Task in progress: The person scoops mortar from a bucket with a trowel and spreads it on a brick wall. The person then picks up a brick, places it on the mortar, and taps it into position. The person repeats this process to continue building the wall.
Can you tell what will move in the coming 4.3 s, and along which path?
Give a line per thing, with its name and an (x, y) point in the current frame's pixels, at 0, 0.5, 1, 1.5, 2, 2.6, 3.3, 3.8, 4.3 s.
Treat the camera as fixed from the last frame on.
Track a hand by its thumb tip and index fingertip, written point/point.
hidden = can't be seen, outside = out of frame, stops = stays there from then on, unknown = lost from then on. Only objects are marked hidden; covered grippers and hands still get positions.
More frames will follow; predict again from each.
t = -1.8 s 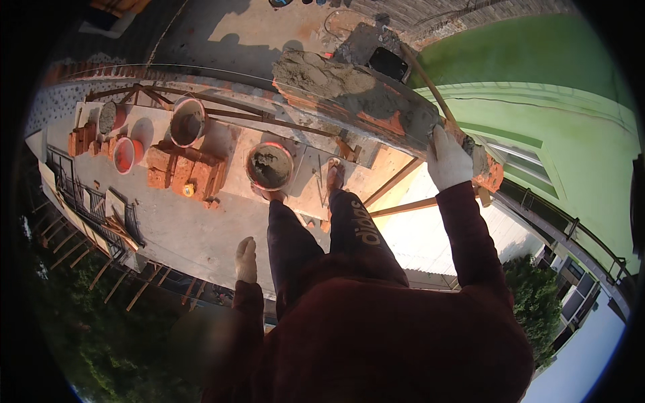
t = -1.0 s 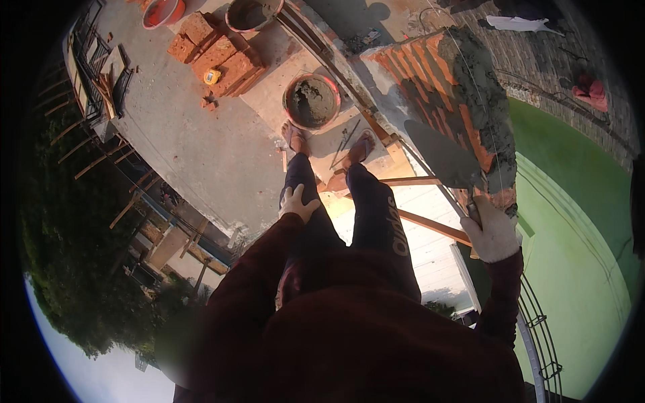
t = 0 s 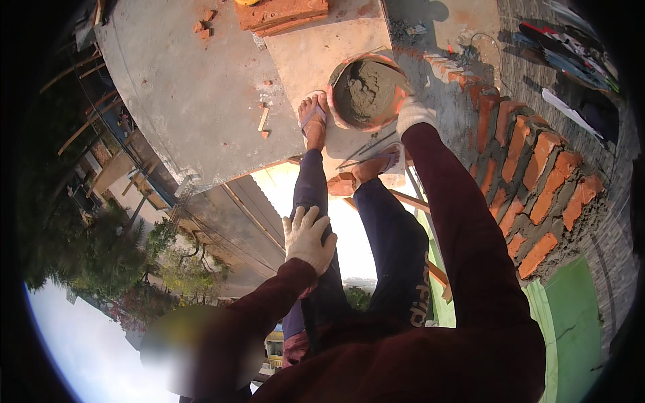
steel trowel with wooden handle: (393, 93) (375, 105) (368, 106) (389, 145) (510, 317) (520, 296) (513, 295) (524, 291) (469, 313)
left hand: (333, 236)/(325, 218) (319, 238)/(315, 219) (319, 241)/(317, 222) (317, 223)/(311, 203) (297, 204)/(282, 171) (262, 199)/(248, 163) (294, 160)/(288, 142) (288, 135)/(288, 121) (185, 161)/(184, 151)
right hand: (406, 114)/(411, 106) (362, 130)/(368, 124) (357, 131)/(361, 123) (394, 186)/(390, 173) (485, 350)/(489, 337) (508, 303)/(516, 300) (503, 314)/(502, 303) (518, 307)/(514, 298) (448, 330)/(445, 328)

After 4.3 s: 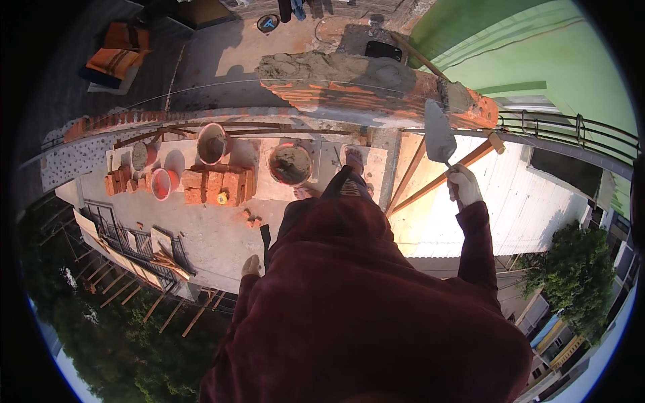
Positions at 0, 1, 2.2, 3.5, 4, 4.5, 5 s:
steel trowel with wooden handle: (440, 143) (294, 96) (400, 62) (441, 84) (277, 208) (288, 201) (274, 194)
yellow tape measure: (223, 197) (223, 197) (223, 197) (223, 197) (223, 197) (223, 197) (211, 190)
left hand: (255, 254)/(257, 255) (259, 277)/(263, 275) (270, 243)/(271, 242) (257, 230)/(260, 229) (289, 208)/(303, 190) (286, 198)/(290, 194) (274, 187)/(279, 180)
right hand: (452, 174)/(450, 175) (273, 114)/(274, 117) (436, 88)/(438, 83) (474, 106)/(472, 105) (308, 212)/(301, 201) (233, 195)/(222, 195) (216, 190)/(208, 191)

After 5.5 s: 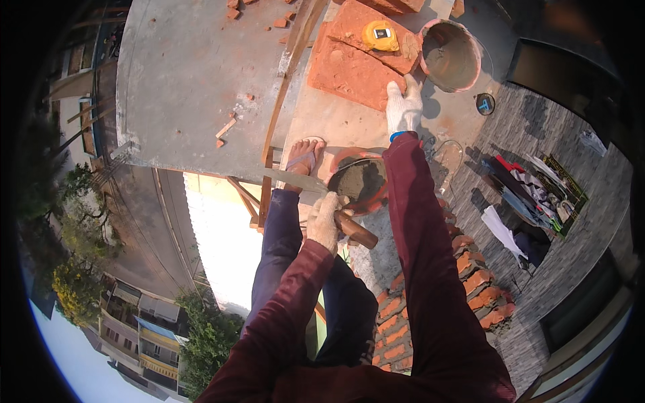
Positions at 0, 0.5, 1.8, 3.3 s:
steel trowel with wooden handle: (314, 187) (309, 182) (428, 388) (221, 332)
red clay brick: (355, 77) (357, 81) outside (489, 335)
left hand: (329, 195)/(336, 198) (329, 193)/(338, 193) (422, 392)/(431, 367) (242, 348)/(233, 313)
right hand: (390, 83)/(404, 76) (366, 121)/(381, 69) outside/(460, 401) (467, 330)/(499, 322)

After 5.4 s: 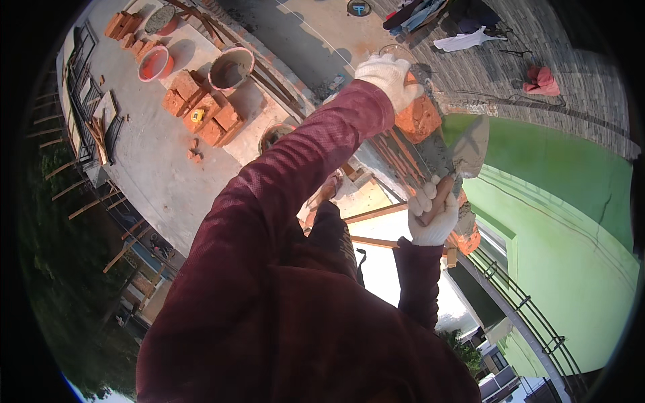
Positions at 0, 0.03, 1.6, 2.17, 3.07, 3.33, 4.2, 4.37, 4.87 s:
steel trowel with wooden handle: (467, 156) (466, 158) (462, 143) (429, 107) (440, 108) (435, 104) (412, 81) (419, 74) (440, 86)
red clay brick: (413, 109) (411, 107) (403, 100) (401, 94) (403, 96) (400, 95) (389, 92) (392, 87) (404, 101)
left hand: (432, 106)/(417, 86) (417, 87)/(401, 68) (382, 74)/(403, 56) (387, 77)/(405, 60) (368, 105)/(397, 101) (367, 107)/(399, 102) (385, 128)/(400, 106) (385, 127)/(399, 105) (377, 113)/(394, 94)
right hand: (456, 189)/(439, 178) (453, 187)/(437, 178) (431, 170)/(418, 168) (410, 154)/(415, 146) (426, 142)/(431, 132) (427, 144)/(430, 134) (414, 115)/(419, 105) (416, 111)/(421, 100) (436, 119)/(440, 104)

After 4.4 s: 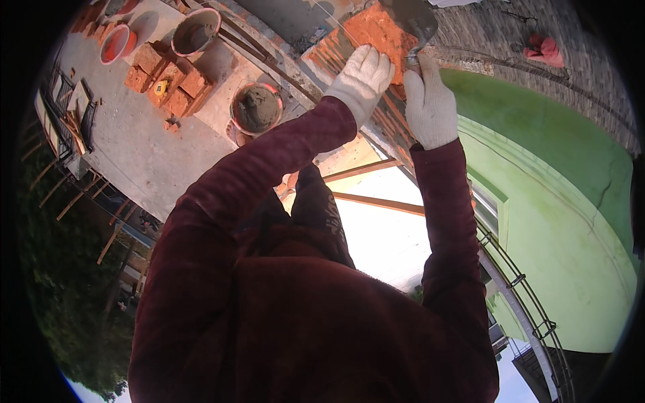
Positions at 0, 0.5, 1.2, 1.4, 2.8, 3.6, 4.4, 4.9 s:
steel trowel with wooden handle: (417, 26) (445, 42) (443, 66) (431, 67) (426, 64) (422, 48) (415, 51) (420, 61)
red clay brick: (381, 41) (396, 57) (399, 62) (395, 64) (390, 56) (386, 47) (383, 48) (384, 58)
left hand: (372, 88)/(390, 62) (361, 72)/(384, 50) (366, 56)/(372, 47) (369, 53)/(374, 44) (354, 68)/(374, 56) (344, 36)/(354, 28) (327, 30)/(371, 13) (332, 34)/(368, 23)
right hand: (413, 71)/(418, 57) (439, 82)/(444, 63) (422, 112)/(432, 96) (418, 117)/(428, 102) (423, 107)/(432, 93) (405, 98)/(417, 81) (408, 104)/(416, 85) (423, 108)/(427, 94)

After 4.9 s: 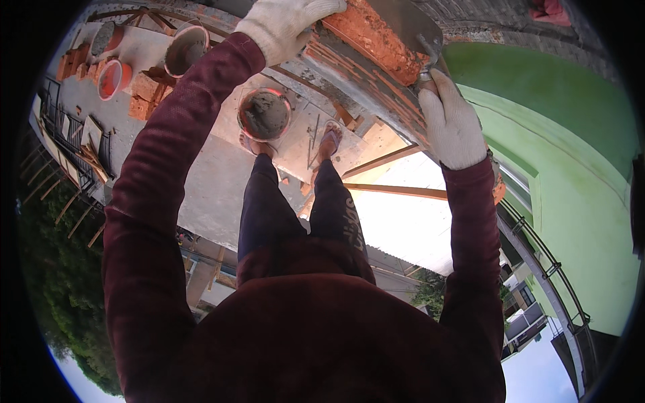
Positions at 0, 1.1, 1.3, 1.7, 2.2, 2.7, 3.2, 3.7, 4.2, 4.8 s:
steel trowel with wooden handle: (415, 36) (311, 99) (310, 67) (336, 76) (407, 153) (490, 178) (416, 0) (378, 9) (394, 26) (470, 68)
red clay brick: (373, 40) (390, 39) (387, 40) (384, 40) (367, 28) (370, 30) (375, 33) (368, 35) stops
left hand: (308, 26)/(344, 5) (354, 17)/(382, 19) (353, 12)/(383, 17) (388, 18)/(389, 13) (338, 21)/(366, 14) (372, 88)/(389, 52) (392, 99)/(404, 59) (382, 105)/(396, 64) (379, 103)/(393, 62) (376, 91)/(395, 52)
right hand: (429, 91)/(432, 73) (333, 149)/(335, 141) (328, 108)/(331, 97) (356, 116)/(358, 105) (422, 201)/(427, 198) (481, 212)/(492, 203) (463, 52)/(456, 39) (415, 46)/(408, 34) (435, 70)/(422, 54) (511, 129)/(502, 115)

